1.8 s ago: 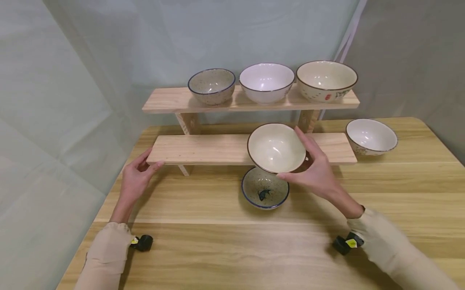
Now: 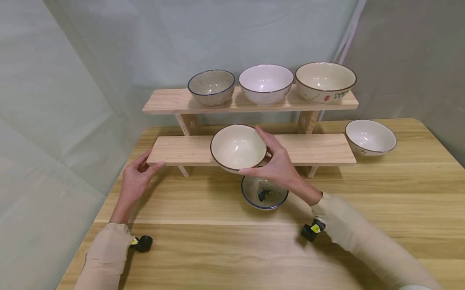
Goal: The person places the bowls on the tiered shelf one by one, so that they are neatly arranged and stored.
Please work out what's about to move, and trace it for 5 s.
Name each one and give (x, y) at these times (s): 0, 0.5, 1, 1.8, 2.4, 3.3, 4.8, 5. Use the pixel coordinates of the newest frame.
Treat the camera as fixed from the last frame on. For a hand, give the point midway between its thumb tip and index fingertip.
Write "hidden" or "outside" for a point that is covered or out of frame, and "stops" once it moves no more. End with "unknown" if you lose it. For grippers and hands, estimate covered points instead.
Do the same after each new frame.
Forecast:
cream bowl with brown rim: (238, 149) (232, 149) (226, 148) (220, 146) (216, 144) stops
right hand: (242, 147) (235, 147) (229, 147) (222, 145) (218, 143) (213, 142) (250, 154) (258, 160)

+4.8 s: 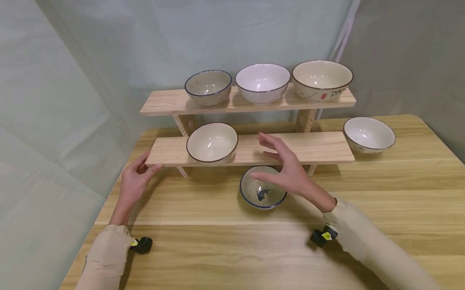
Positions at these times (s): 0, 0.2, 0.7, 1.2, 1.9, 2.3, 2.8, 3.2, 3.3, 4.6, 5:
right hand: (248, 154) (255, 160) (265, 172) (268, 176) (270, 183) (268, 186) (264, 187) (261, 188) stops

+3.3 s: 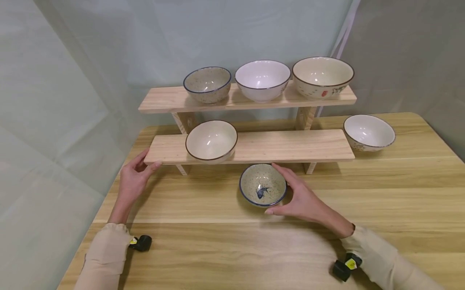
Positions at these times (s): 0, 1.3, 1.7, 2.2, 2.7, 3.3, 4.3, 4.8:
gray bowl with blue fish motif: (263, 185) (262, 186) (263, 186) (262, 186) (261, 186) (261, 185) (266, 169) (269, 159)
right hand: (261, 187) (259, 186) (260, 187) (261, 187) (259, 187) (260, 185) (267, 171) (271, 160)

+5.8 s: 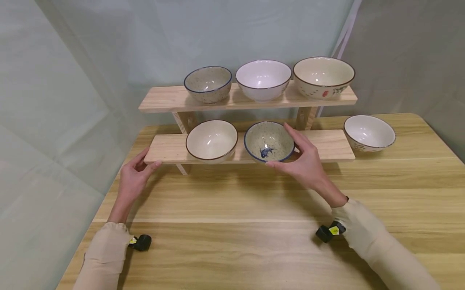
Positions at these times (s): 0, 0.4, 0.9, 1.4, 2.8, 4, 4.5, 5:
right hand: (269, 143) (267, 139) (265, 137) (265, 137) (282, 138) (330, 139) (349, 138) (360, 136)

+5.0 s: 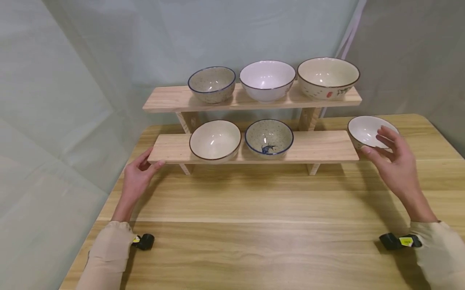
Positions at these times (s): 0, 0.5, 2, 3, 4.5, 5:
right hand: (365, 137) (372, 137) (378, 133) (368, 136) stops

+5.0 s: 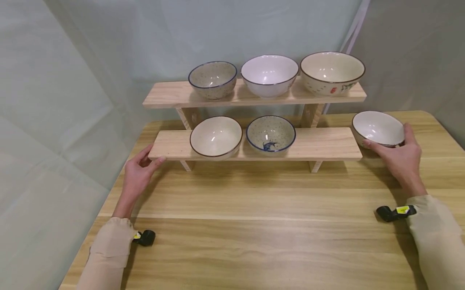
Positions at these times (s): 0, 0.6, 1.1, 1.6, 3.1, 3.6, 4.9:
white bowl with dark rim: (378, 130) (381, 127) (384, 125) (380, 125) (359, 135) (349, 137) (335, 137)
right hand: (372, 134) (380, 129) (387, 127) (382, 128) (365, 141) (354, 141) (339, 141)

